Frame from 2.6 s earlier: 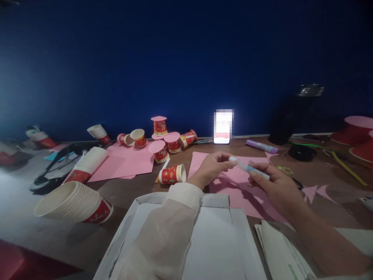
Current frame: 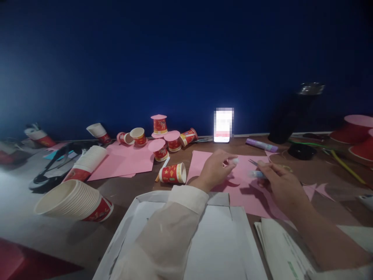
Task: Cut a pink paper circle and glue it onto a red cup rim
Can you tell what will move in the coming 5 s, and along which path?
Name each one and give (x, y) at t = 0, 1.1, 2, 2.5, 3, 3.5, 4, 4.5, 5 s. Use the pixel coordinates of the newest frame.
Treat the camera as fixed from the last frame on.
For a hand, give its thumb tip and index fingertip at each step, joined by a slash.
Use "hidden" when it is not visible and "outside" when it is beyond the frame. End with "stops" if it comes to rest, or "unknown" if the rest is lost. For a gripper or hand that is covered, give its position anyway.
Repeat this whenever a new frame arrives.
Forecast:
blue and white glue stick: (259, 174) (256, 182) (255, 183) (261, 189) hidden hidden hidden hidden hidden
small white glue cap: (235, 161) (242, 167) (243, 168) (240, 167) (250, 168) (262, 175) (245, 171) stops
left hand: (235, 163)/(237, 157) (240, 169)/(242, 166) (242, 169)/(244, 168) (237, 168)/(243, 165) (250, 168)/(251, 164) (257, 172)/(249, 173) (244, 170)/(244, 169) stops
right hand: (256, 162)/(257, 173) (245, 166)/(246, 165) (248, 167)/(248, 170) (258, 171)/(258, 173) (253, 165)/(245, 163) (250, 169)/(244, 167) (248, 171)/(243, 167) stops

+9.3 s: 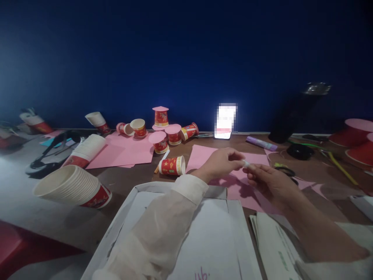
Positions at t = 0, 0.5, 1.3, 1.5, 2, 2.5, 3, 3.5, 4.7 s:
small white glue cap: (246, 164) (247, 165) (250, 165) (252, 163) (230, 149) (218, 138) (209, 140) (210, 138) (215, 138)
left hand: (244, 164)/(244, 160) (243, 164)/(244, 161) (253, 164)/(251, 163) (254, 165)/(251, 164) (231, 150)/(231, 149) (219, 142)/(218, 138) (209, 147)/(210, 147) (209, 144)/(210, 144) (213, 146)/(213, 145)
right hand: (245, 167)/(248, 166) (244, 168)/(247, 168) (251, 166)/(250, 164) (250, 166)/(249, 164) (280, 157)/(277, 154) unknown

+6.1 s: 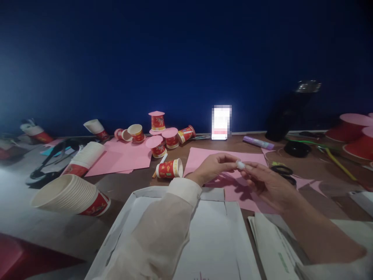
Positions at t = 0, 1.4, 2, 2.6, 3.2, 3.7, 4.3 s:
small white glue cap: (241, 165) (242, 164) (240, 167) (243, 168) (241, 157) (258, 173) (230, 163)
left hand: (241, 165)/(239, 161) (241, 164)/(239, 162) (243, 166)/(238, 167) (245, 167)/(238, 169) (247, 159)/(240, 156) (251, 177)/(247, 175) (235, 163)/(226, 162)

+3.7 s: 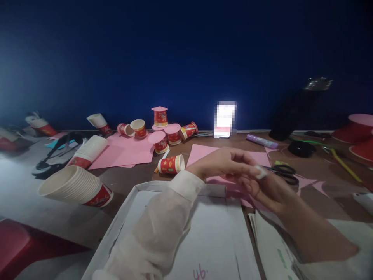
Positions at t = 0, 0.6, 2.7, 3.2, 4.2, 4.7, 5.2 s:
small white glue cap: (261, 172) (232, 161) (213, 148) stops
black-handled scissors: (277, 170) (277, 170) (244, 175) (242, 176) (242, 177) (243, 175) (239, 178)
left hand: (254, 175)/(249, 173) (238, 161)/(229, 159) (209, 147)/(212, 144) (210, 148)/(214, 144) (214, 149)/(217, 146) stops
right hand: (245, 162)/(237, 165) (243, 165)/(237, 162) (251, 173)/(246, 181) (249, 173)/(235, 178) (251, 173)/(236, 180) (251, 172)/(239, 182) (240, 176)/(231, 183)

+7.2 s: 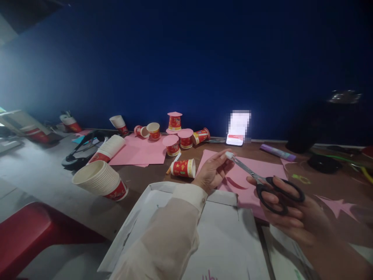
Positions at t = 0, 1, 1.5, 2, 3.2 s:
right hand: (271, 181)/(255, 180) (269, 183)/(266, 189) (269, 186)/(249, 185) unknown

